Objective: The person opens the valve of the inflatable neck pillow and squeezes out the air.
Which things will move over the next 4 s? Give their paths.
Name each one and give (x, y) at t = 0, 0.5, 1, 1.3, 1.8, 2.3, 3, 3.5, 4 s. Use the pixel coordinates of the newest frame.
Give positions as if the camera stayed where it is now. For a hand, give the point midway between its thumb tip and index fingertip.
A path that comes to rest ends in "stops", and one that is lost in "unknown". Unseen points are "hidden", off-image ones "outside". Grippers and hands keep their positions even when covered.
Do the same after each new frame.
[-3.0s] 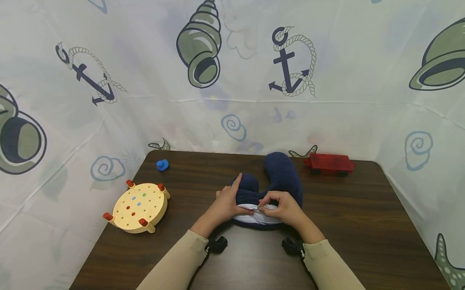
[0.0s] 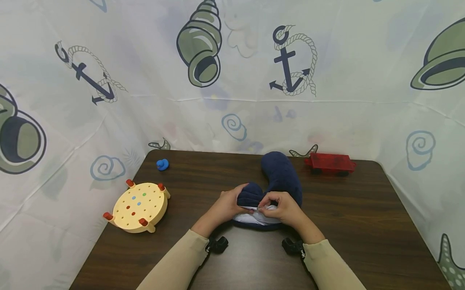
left hand: (245, 197) (246, 198) (247, 200) (247, 203) (247, 204) (246, 205) stops

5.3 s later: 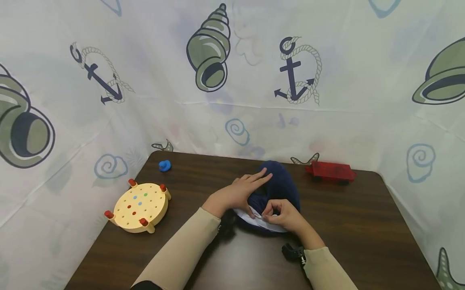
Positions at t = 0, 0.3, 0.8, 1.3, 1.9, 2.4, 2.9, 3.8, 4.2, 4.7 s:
navy inflatable neck pillow: (270, 197) (269, 199) (267, 203) (267, 204) (267, 206) (266, 206) stops
left hand: (257, 197) (260, 201) (258, 200) (255, 205) (252, 203) (252, 196) (249, 191) (248, 199) (248, 198) (251, 203)
right hand: (258, 217) (258, 220) (257, 222) (258, 221) (257, 219) (255, 216) (254, 206) stops

